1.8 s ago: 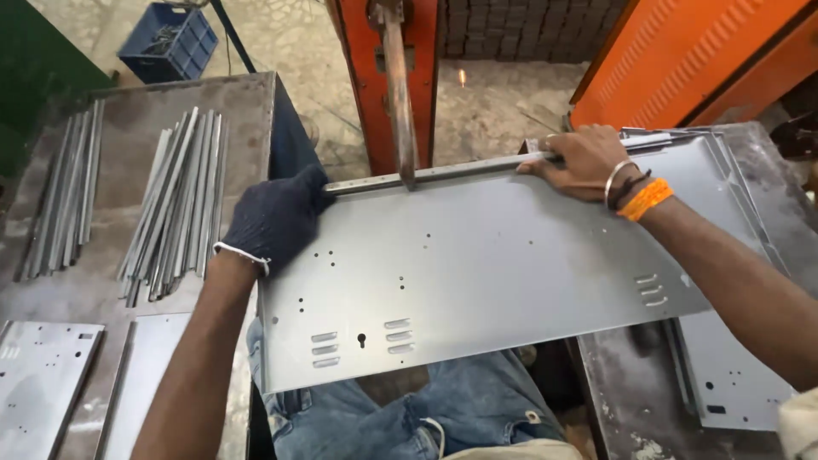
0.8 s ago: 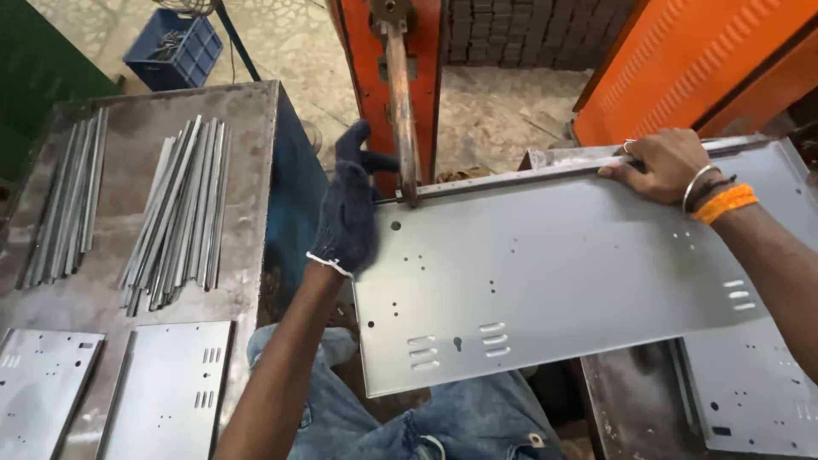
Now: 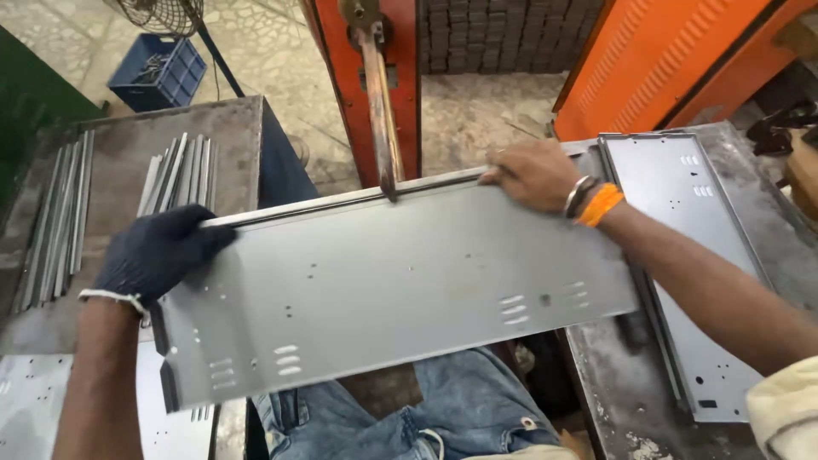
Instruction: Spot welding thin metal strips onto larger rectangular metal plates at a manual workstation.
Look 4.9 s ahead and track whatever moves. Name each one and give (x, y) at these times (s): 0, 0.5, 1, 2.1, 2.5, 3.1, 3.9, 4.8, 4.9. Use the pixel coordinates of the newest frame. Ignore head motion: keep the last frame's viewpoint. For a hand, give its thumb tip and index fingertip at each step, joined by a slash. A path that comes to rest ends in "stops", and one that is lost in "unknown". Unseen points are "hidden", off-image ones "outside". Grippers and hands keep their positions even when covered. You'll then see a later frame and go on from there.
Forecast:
gray vented metal plate: (396, 281) (330, 314) (273, 336) (332, 372) (339, 392) (219, 443) (162, 408) stops
gray vented metal plate: (684, 243) (684, 243) (684, 243) (684, 243) (684, 243) (684, 243) (684, 243) (719, 226) (686, 222)
long metal guide bar: (396, 189) (360, 204) (325, 216) (356, 280) (368, 294) (443, 265) (406, 316) (706, 294) (673, 270)
left hand: (232, 234)/(211, 216) (367, 215)/(348, 210) (330, 223)/(310, 223) (354, 292)/(333, 295) (364, 316)/(349, 300) (214, 361)/(218, 354) (369, 304)/(388, 305) (582, 317)/(582, 310) (610, 313)/(602, 303)
right hand: (487, 176)/(497, 174) (422, 196)/(448, 197) (425, 203)/(432, 188) (461, 255)/(451, 223) (435, 279)/(420, 262) (484, 262)/(489, 248) (437, 342)/(447, 322) (666, 275)/(673, 269) (648, 265)/(663, 260)

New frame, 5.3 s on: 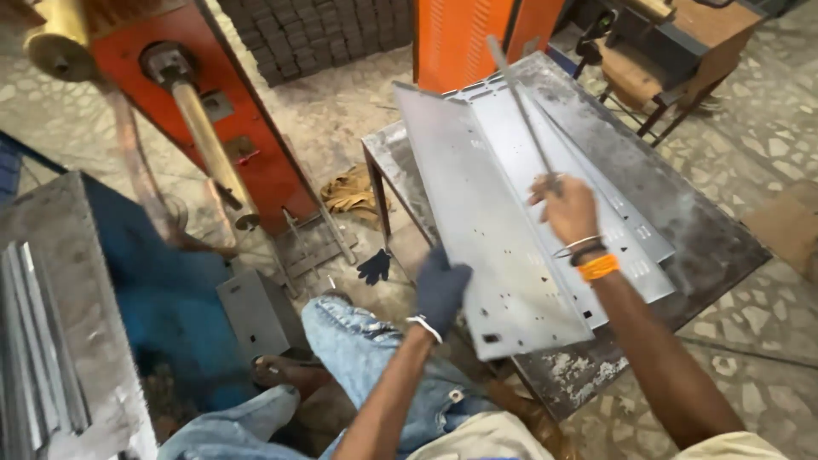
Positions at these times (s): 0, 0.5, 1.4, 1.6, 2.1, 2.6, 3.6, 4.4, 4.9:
gray vented metal plate: (483, 224) (300, 280) (78, 398) (103, 363) (145, 311) (234, 261) (214, 262) (196, 283) (214, 297)
long metal guide bar: (537, 143) (400, 168) (276, 200) (204, 227) (207, 187) (261, 165) (246, 161) (236, 176) (217, 181)
left hand: (464, 266)/(463, 247) (286, 352)/(281, 312) (83, 387)/(19, 306) (79, 371)/(26, 296) (17, 298)/outside (65, 408)/(67, 412) (122, 385)/(119, 392) outside outside
right hand: (540, 182)/(531, 189) (405, 224)/(405, 197) (259, 214)/(262, 205) (207, 220)/(206, 199) (234, 176)/(245, 167) (276, 171)/(287, 163) (276, 167)/(287, 159) (241, 179)/(254, 170) (214, 180)/(232, 168)

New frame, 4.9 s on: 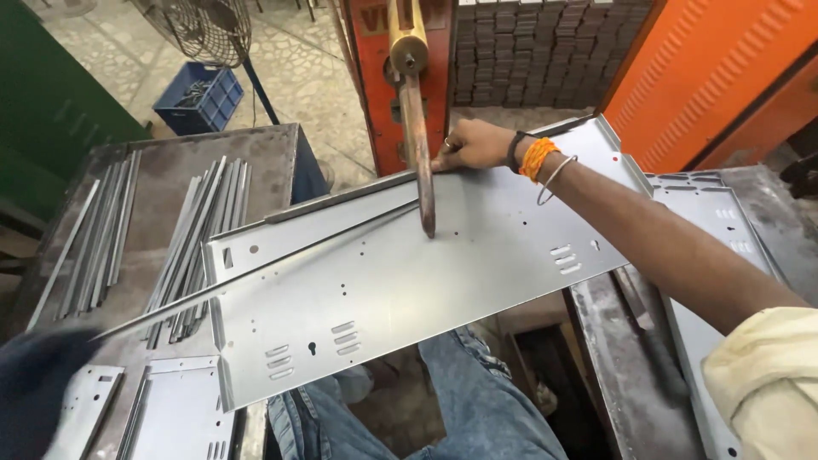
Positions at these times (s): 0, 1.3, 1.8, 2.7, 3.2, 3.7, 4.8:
gray vented metal plate: (428, 262) (432, 253) (436, 253) (429, 261) (436, 261) (449, 313) (522, 323)
long metal guide bar: (432, 170) (420, 171) (416, 172) (424, 173) (436, 169) (450, 214) (520, 230)
thin metal strip: (275, 263) (417, 181) (418, 180) (436, 177) (443, 173) (457, 219) (523, 236)
left hand: (110, 343)/(107, 329) (231, 193)/(240, 176) (233, 195)/(245, 180) (268, 218)/(270, 214) (259, 223)/(263, 216) (265, 265)/(266, 257) (351, 257)/(351, 250)
right hand: (434, 169)/(445, 164) (449, 173)/(453, 171) (454, 169)/(468, 176) (484, 167)/(484, 158) (526, 155)/(532, 154) (544, 197)/(550, 193) (549, 231)/(563, 222)

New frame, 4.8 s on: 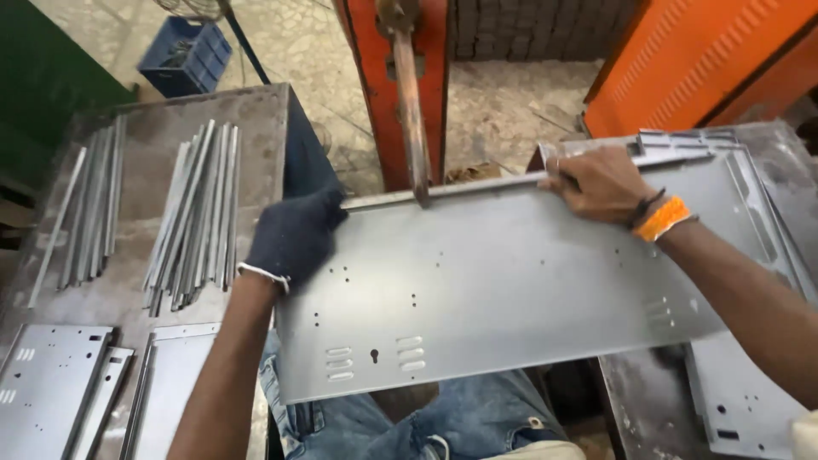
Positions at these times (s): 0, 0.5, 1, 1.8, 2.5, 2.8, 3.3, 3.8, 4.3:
gray vented metal plate: (511, 275) (569, 245) (573, 251) (375, 282) (340, 310) (284, 328) (292, 316) (367, 357) (357, 357)
long metal guide bar: (511, 180) (560, 153) (555, 165) (360, 183) (364, 188) (308, 212) (309, 214) (392, 266) (398, 265)
thin metal strip: (514, 187) (562, 161) (555, 172) (363, 191) (370, 194) (310, 219) (315, 219) hidden hidden
left hand: (335, 213)/(336, 206) (379, 166)/(381, 162) (365, 160)/(383, 162) (279, 215)/(253, 161) (366, 201)/(342, 209) (300, 229)/(279, 226) (316, 232)/(295, 236) (395, 286)/(375, 275) (365, 295)/(350, 276)
right hand: (542, 180)/(557, 170) (590, 160)/(629, 164) (599, 167)/(634, 172) (468, 165)/(494, 168) (458, 176)/(472, 170) (463, 172)/(467, 170) (475, 176)/(471, 176) (451, 269)/(447, 234) (444, 256)/(444, 247)

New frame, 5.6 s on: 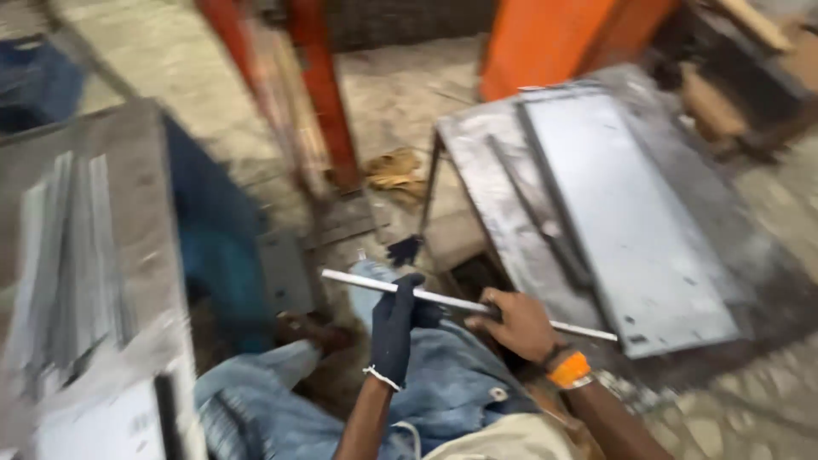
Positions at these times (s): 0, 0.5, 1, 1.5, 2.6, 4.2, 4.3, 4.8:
gray vented metal plate: (620, 217) (620, 217) (597, 225) (514, 216) (315, 239) (334, 192) (334, 200) (348, 207)
long metal guide bar: (467, 305) (598, 249) (591, 218) (591, 168) (376, 144) (369, 119) (368, 120) (345, 121)
thin metal strip: hidden hidden hidden hidden hidden (146, 267) (146, 275) (131, 336)
left hand: (399, 286)/(418, 284) (500, 267)/(504, 262) (573, 280)/(561, 265) (475, 256)/(469, 236) (176, 280)/(131, 205) (163, 311)/(152, 316) (162, 310)/(151, 316) (145, 360)/(154, 355)
right hand: (469, 320)/(488, 309) (576, 234)/(594, 229) (575, 231)/(585, 228) (589, 201)/(588, 196) (380, 152)/(383, 141) (399, 131)/(408, 127) (395, 129)/(401, 121) (363, 124)/(358, 113)

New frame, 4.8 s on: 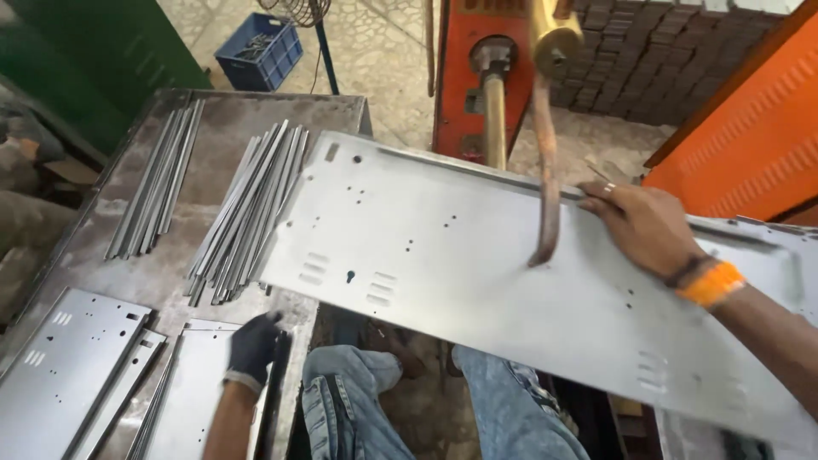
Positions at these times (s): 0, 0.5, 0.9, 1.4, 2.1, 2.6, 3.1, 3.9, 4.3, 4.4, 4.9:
gray vented metal plate: (537, 275) (498, 270) (519, 281) (509, 284) (511, 272) (515, 272) (515, 272) (504, 283) (508, 314) (514, 345) (546, 390)
long metal guide bar: (569, 192) (517, 177) (534, 181) (521, 189) (501, 182) (505, 179) (506, 181) (526, 185) (541, 208) (540, 237) (564, 274)
thin metal strip: (271, 291) (297, 266) (481, 214) (524, 198) (502, 191) (513, 187) (514, 188) (533, 192) (543, 216) (542, 243) (565, 282)
left hand: (273, 318)/(279, 316) (126, 319)/(137, 306) (379, 232)/(373, 214) (334, 196)/(330, 192) (305, 194)/(314, 170) (301, 191)/(309, 161) (309, 194)/(310, 159) (335, 203)/(328, 197) (342, 225)/(333, 215) (342, 247)/(334, 235) (359, 277)/(350, 265)
right hand: (591, 203)/(584, 188) (549, 173)/(541, 170) (547, 183)/(542, 181) (552, 194)/(547, 183) (529, 186)/(550, 180) (524, 191)/(553, 181) (528, 190)/(551, 180) (585, 189)/(591, 172) (604, 218)/(615, 211) (620, 239)/(630, 233) (643, 280)/(657, 276)

